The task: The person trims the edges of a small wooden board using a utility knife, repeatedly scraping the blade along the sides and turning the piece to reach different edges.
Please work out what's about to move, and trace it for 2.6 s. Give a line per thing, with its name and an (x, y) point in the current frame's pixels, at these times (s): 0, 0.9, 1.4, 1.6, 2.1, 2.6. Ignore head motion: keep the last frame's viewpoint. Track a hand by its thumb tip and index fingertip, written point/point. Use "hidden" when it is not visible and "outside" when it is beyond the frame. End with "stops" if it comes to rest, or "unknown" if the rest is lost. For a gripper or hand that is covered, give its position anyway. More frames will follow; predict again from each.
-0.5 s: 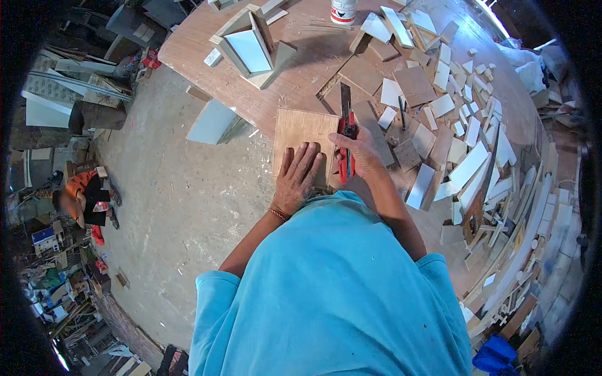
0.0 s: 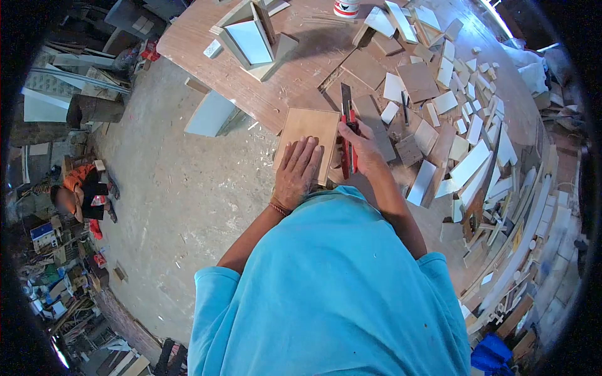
small rectangular wooden board: (308, 142) (317, 137) (316, 122) (319, 123) (330, 118) (332, 118)
left hand: (315, 169)/(319, 145) (298, 125)/(298, 123) (300, 111)/(300, 106) (308, 114)/(304, 110) (318, 115)/(317, 109) (322, 115)/(318, 111)
right hand: (339, 125)/(341, 126) (348, 125)/(352, 127) (345, 138)/(351, 140) (342, 138)/(348, 138) (350, 139)/(357, 140) (349, 138)/(357, 139)

